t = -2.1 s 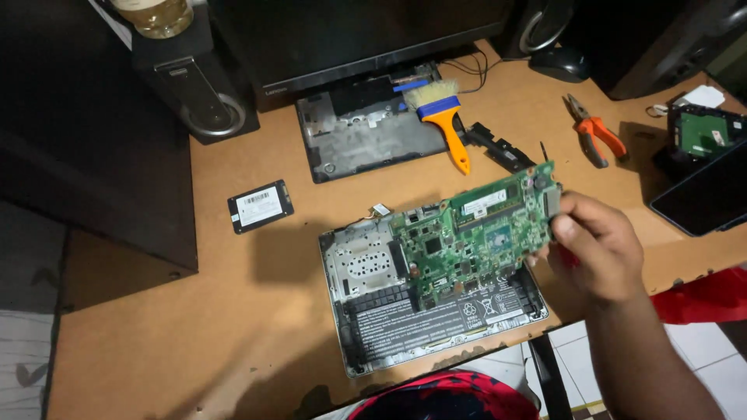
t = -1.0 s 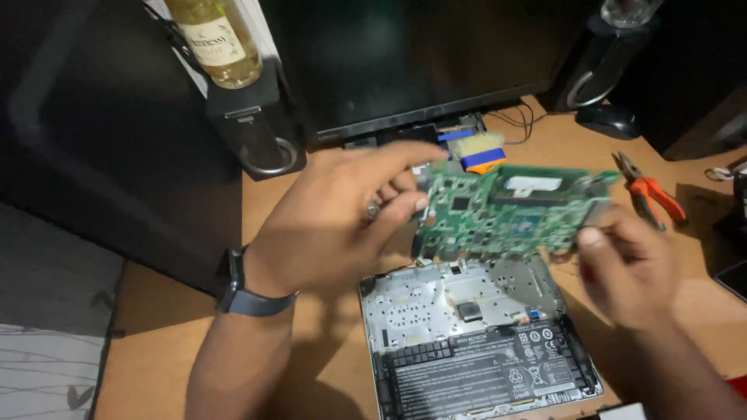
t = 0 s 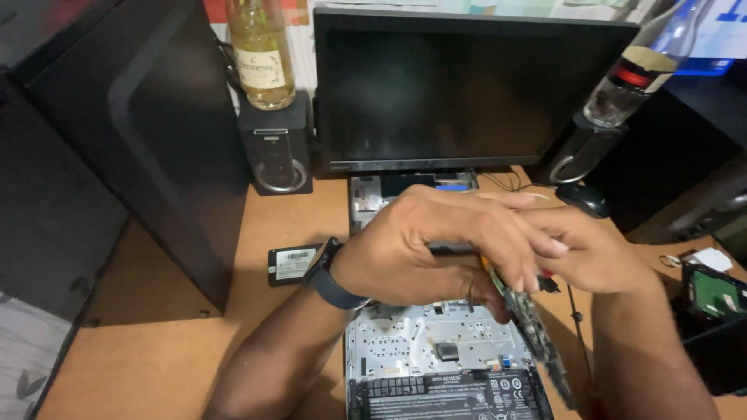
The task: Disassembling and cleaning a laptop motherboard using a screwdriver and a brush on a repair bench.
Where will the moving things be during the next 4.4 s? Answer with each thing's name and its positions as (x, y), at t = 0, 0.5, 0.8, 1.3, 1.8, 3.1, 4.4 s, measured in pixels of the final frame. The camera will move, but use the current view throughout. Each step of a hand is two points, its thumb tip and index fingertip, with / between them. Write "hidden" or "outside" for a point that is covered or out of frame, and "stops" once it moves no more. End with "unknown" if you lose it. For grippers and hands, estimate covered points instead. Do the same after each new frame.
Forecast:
green laptop motherboard: (528, 327) (573, 266) (532, 247) (524, 252) (516, 241) (424, 220) (411, 229)
short red-handled screwdriver: hidden (693, 215) (649, 251) (632, 227) (637, 217) (624, 339) (608, 343)
left hand: (508, 298)/(512, 288) (546, 277)/(540, 253) (525, 214)/(517, 208) (491, 213)/(489, 212) (492, 220)/(482, 230) (397, 194)/(419, 183) (398, 185)/(415, 178)
right hand: (524, 256)/(513, 259) (633, 246)/(605, 239) (592, 242)/(599, 241) (591, 225)/(587, 230) (576, 232)/(586, 236) (628, 350)/(627, 312) (619, 342)/(614, 316)

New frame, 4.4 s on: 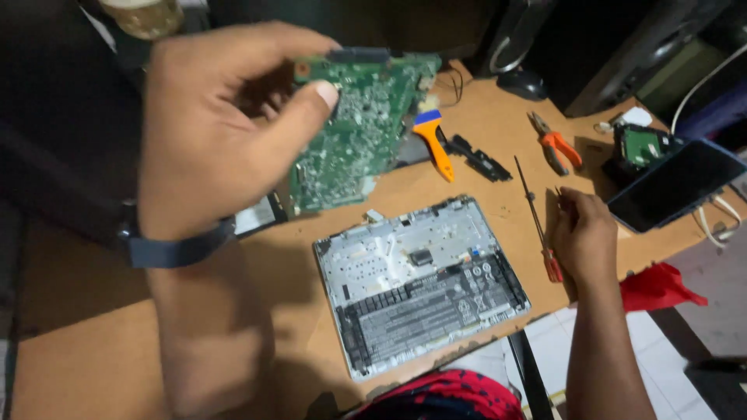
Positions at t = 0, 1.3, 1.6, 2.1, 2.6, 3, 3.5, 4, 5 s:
green laptop motherboard: (356, 128) (196, 74) (338, 103) (500, 190) (431, 121) (337, 74) (452, 134) (427, 107) (399, 106)
orange and blue paintbrush: (431, 134) (431, 134) (431, 134) (431, 134) (431, 134) (431, 134) (488, 133) (557, 132) (511, 183)
left hand: (328, 77)/(345, 62) outside (252, 29)/(262, 23) (485, 169)/(492, 160) (434, 134)/(449, 91) (348, 73)/(354, 27) (423, 147)/(463, 106) (395, 134)/(445, 89) (406, 138)/(454, 100)
right hand: (569, 208)/(562, 187) (582, 204)/(585, 187) (617, 213)/(615, 196) (484, 239)/(484, 211) (554, 176)/(554, 158) (547, 161)/(555, 142) (450, 134)/(449, 121) (551, 201)/(562, 149) (524, 240)/(502, 229)

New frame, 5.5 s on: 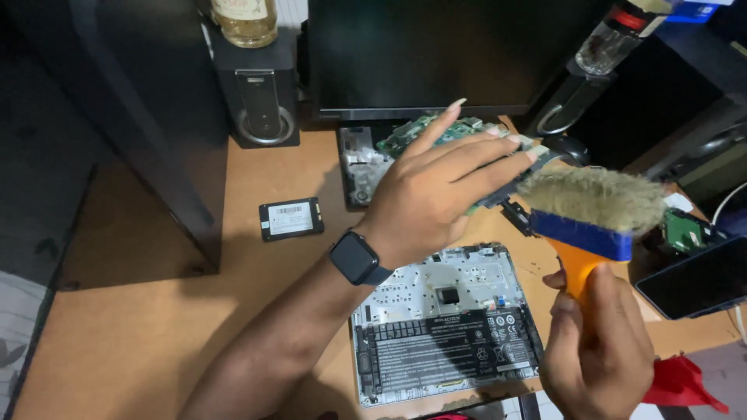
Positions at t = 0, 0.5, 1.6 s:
orange and blue paintbrush: (581, 243) (591, 229) (514, 265)
right hand: (557, 305)/(542, 292) (576, 298)/(580, 262) (548, 308)/(538, 280)

